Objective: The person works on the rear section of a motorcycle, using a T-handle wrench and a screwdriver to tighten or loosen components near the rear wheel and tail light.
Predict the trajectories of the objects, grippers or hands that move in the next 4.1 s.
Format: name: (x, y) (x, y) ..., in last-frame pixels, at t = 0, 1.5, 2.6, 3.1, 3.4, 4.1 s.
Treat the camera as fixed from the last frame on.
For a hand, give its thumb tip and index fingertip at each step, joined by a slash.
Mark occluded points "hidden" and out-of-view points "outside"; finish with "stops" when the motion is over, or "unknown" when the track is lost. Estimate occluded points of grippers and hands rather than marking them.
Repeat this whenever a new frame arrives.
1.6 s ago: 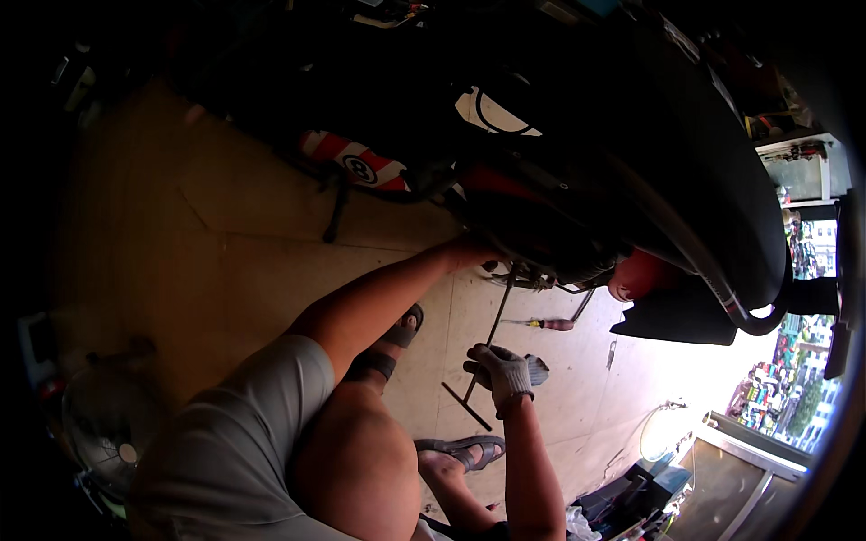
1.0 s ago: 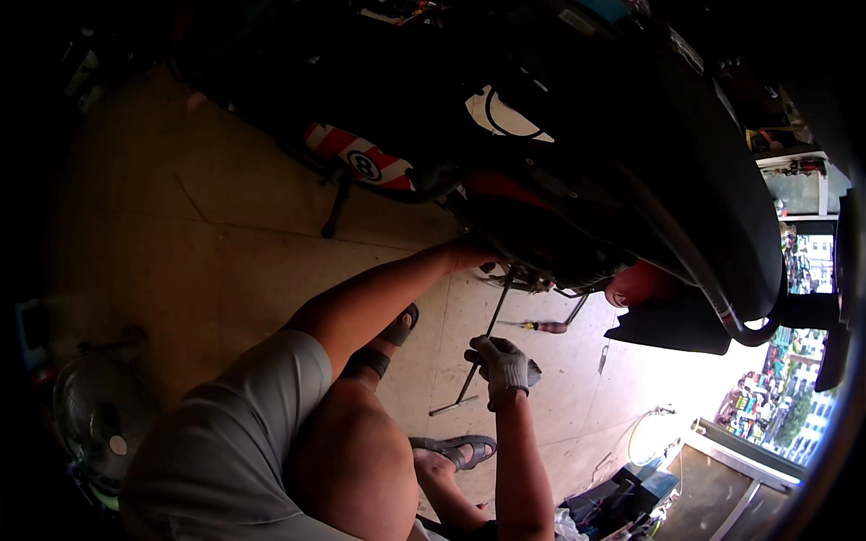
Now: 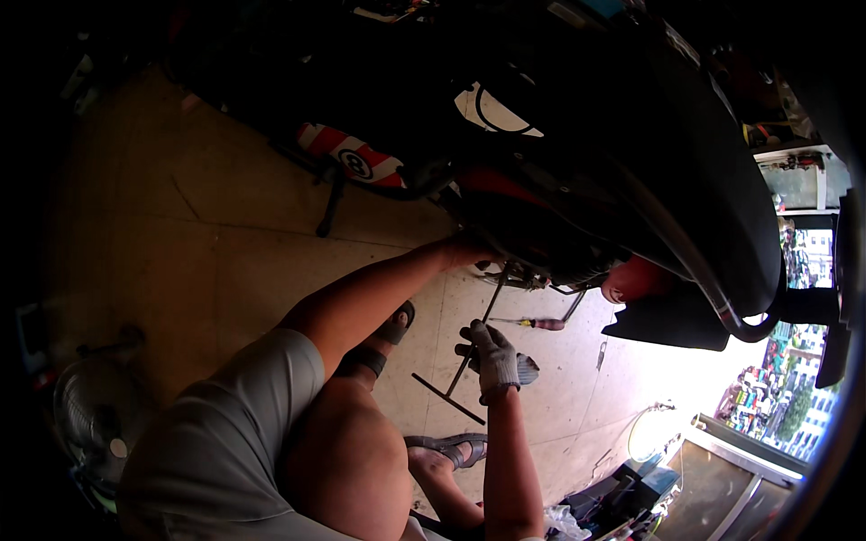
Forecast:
T-handle wrench: (480, 329) (472, 326) (463, 332) (459, 325) (462, 326) (456, 346)
left hand: (510, 260)/(509, 253) (505, 262)/(506, 253) (497, 251)/(500, 243) (498, 249)/(499, 247) (474, 282)/(470, 287) (399, 337)/(390, 322)
right hand: (478, 327)/(473, 328) (449, 388)/(454, 363) (448, 369)/(455, 360) (456, 368)/(441, 364) (457, 367)/(444, 365) (452, 382)/(441, 383)

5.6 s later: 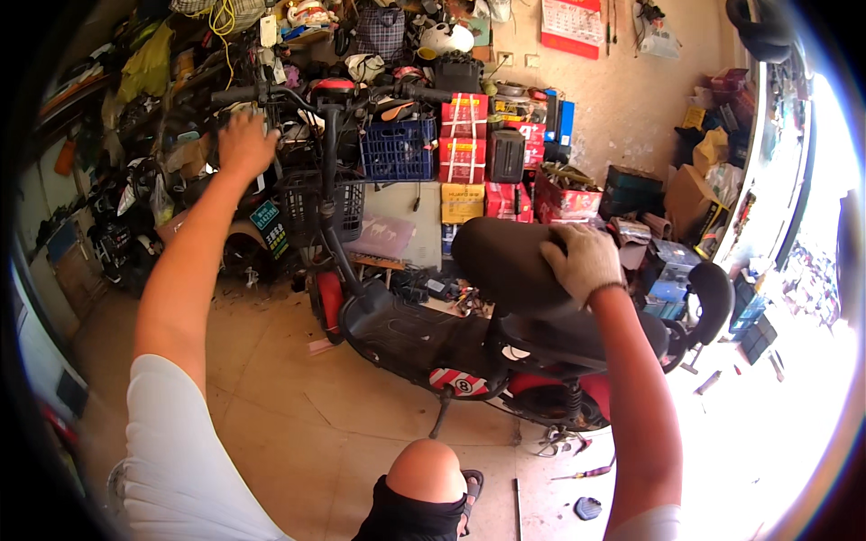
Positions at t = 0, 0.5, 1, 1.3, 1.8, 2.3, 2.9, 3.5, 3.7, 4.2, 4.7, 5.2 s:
black and red electric scooter: (507, 338) (492, 350) (484, 347) (494, 340) (495, 338) (494, 338) (497, 339) (496, 339) (496, 338) (496, 338) (482, 329) (504, 339)
left hand: (272, 134)/(258, 115) (238, 112)/(236, 80) (239, 119)/(229, 109) (256, 118)/(247, 113) (419, 424)/(425, 406) outside/(472, 535) (465, 538)/(472, 527) (465, 540)/(476, 527) outside/(476, 530) (462, 533)/(477, 518) (362, 285)/(368, 249) (413, 442)/(403, 421)
right hand: (551, 244)/(564, 225) (543, 241)/(556, 229) (542, 238)/(553, 228) (561, 302)/(573, 273) (641, 461)/(643, 452) (636, 474)/(638, 465) (623, 483)/(626, 474) (620, 486)/(623, 476) (621, 486)/(624, 477) (617, 487)/(621, 478) (626, 475)/(630, 465) (650, 357)/(660, 334)

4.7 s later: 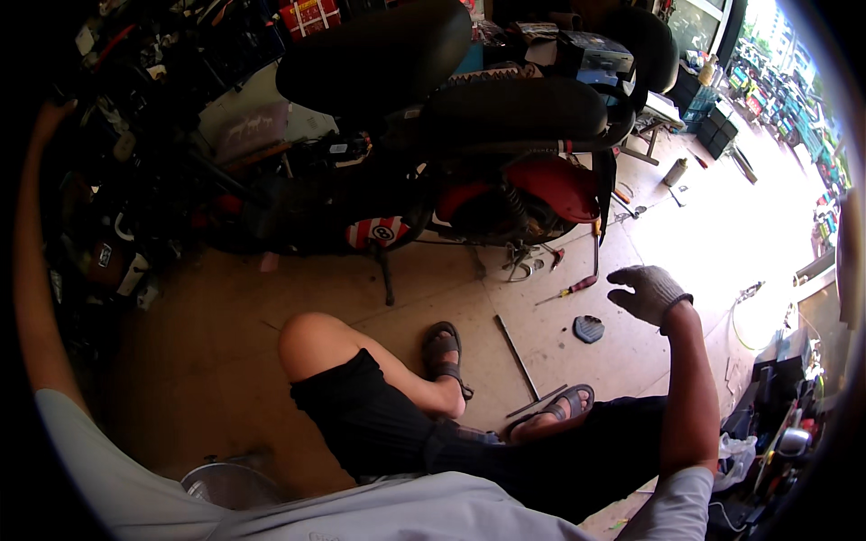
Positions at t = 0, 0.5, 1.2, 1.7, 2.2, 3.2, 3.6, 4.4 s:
black and red electric scooter: (403, 168) (406, 156) (431, 141) (422, 140) (429, 153) (496, 181) (510, 176) (457, 163)
left hand: (213, 180)/(206, 144) (380, 318)/(364, 299) (420, 291)/(418, 296) (446, 274)/(444, 257) (414, 260)/(415, 252) (363, 259)/(365, 257) (316, 271)/(315, 270) outside
right hand: (622, 290)/(622, 275) (593, 121)/(596, 89) (544, 98)/(553, 72) (545, 94)/(553, 72) (545, 89)/(552, 72) (555, 95)/(551, 91) (550, 97)/(538, 90) (559, 91)/(549, 92)

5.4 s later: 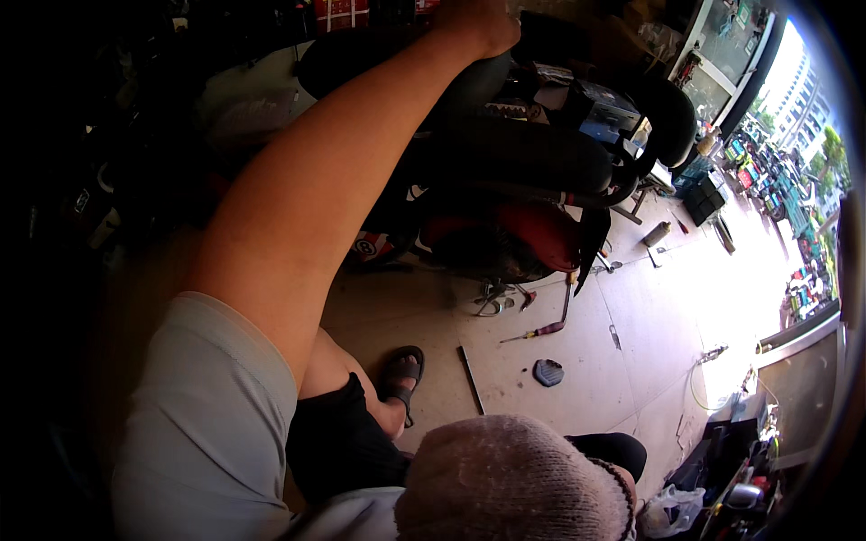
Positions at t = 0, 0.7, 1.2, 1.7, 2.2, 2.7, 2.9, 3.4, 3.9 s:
black and red electric scooter: (419, 183) (442, 193) (411, 182) (404, 180) (402, 178) (407, 187) (391, 187) (397, 187) (391, 190)
left hand: (517, 20)/(494, 21) (514, 20)/(491, 20) (493, 16)/(472, 10) (503, 25)/(479, 23) (512, 31)/(487, 26) (518, 30)/(493, 29) (506, 21)/(483, 21) (502, 18)/(484, 20) (496, 18)/(472, 23)
right hand: (440, 458)/(461, 462) (548, 431)/(542, 452) (605, 343)/(604, 350) (606, 350)/(603, 357) (597, 346)/(596, 351) (526, 284)/(520, 292) (516, 276)/(510, 281) stops

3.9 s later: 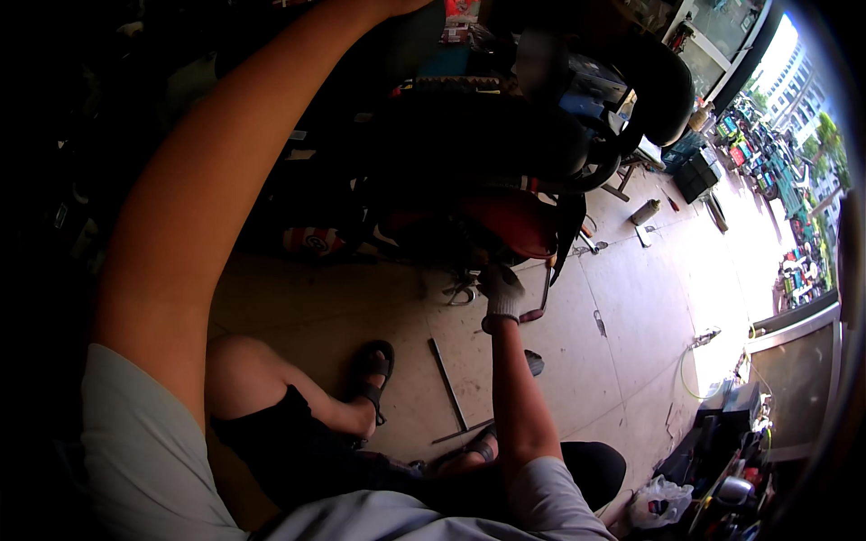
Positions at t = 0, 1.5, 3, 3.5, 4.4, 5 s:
red-handled screwdriver: (525, 318) (525, 318) (577, 320) (496, 353) (481, 364) (464, 347)
left hand: outside (474, 11)/outside (506, 318)/(507, 318) (457, 286)/(477, 286) (442, 287)/(458, 287) (458, 279)/(464, 286)
right hand: (496, 264)/(492, 264) (569, 405)/(570, 402) (591, 350)/(594, 336) (521, 394)/(533, 364) (499, 399)/(508, 379) (462, 375)/(469, 362)

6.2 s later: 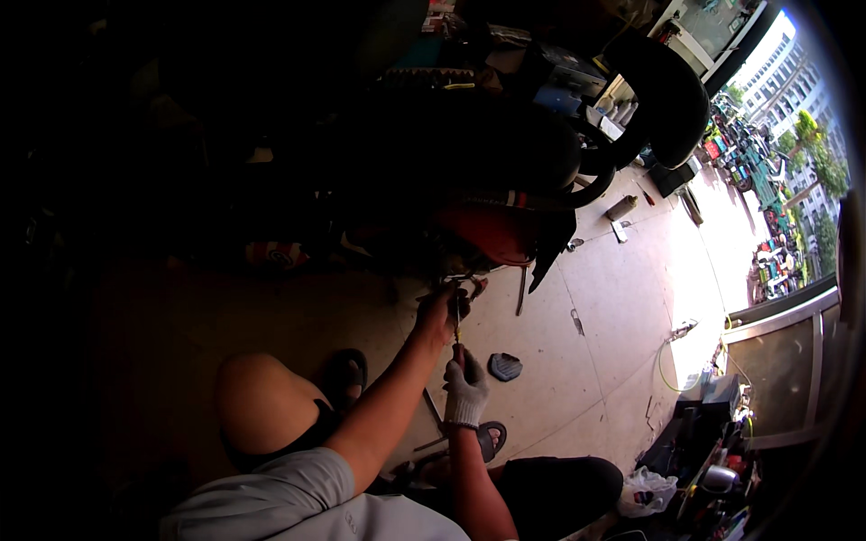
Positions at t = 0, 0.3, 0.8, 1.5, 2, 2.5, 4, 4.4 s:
red-handled screwdriver: (457, 337) (453, 340) (458, 337) (461, 335) (460, 335) (458, 336) (480, 365) (468, 339)
left hand: (450, 284)/(457, 285) (448, 287)/(454, 288) (450, 284)/(458, 285) (449, 281)/(457, 283) (449, 281)/(457, 281) (448, 281)/(452, 280) (490, 297)/(480, 265) (449, 291)/(447, 285)

